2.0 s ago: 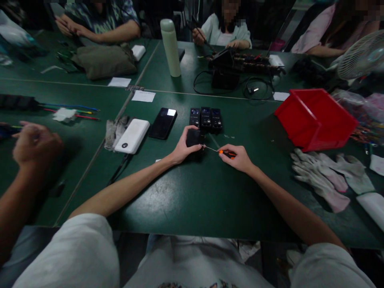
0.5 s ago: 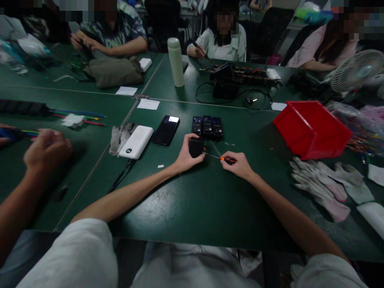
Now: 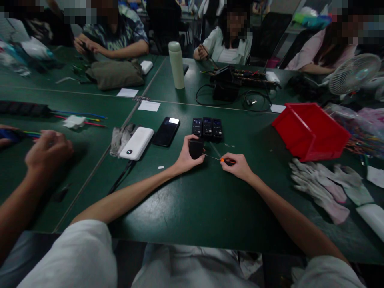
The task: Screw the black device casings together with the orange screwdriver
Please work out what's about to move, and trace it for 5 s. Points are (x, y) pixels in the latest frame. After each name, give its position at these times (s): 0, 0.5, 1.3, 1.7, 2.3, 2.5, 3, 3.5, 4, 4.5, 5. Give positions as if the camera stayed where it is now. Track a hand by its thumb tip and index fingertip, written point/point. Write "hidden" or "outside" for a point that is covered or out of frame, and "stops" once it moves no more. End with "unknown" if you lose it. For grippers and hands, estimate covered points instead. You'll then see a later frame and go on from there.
orange and black screwdriver: (225, 161) (227, 154) stops
left hand: (205, 158)/(198, 140) (204, 154)/(196, 138) (205, 153)/(197, 138) (204, 152)/(196, 136) stops
right hand: (222, 163)/(221, 163) (227, 154)/(226, 151) (232, 149)/(231, 148) (230, 152)/(231, 149) (228, 153)/(231, 149) (228, 152)/(229, 149) stops

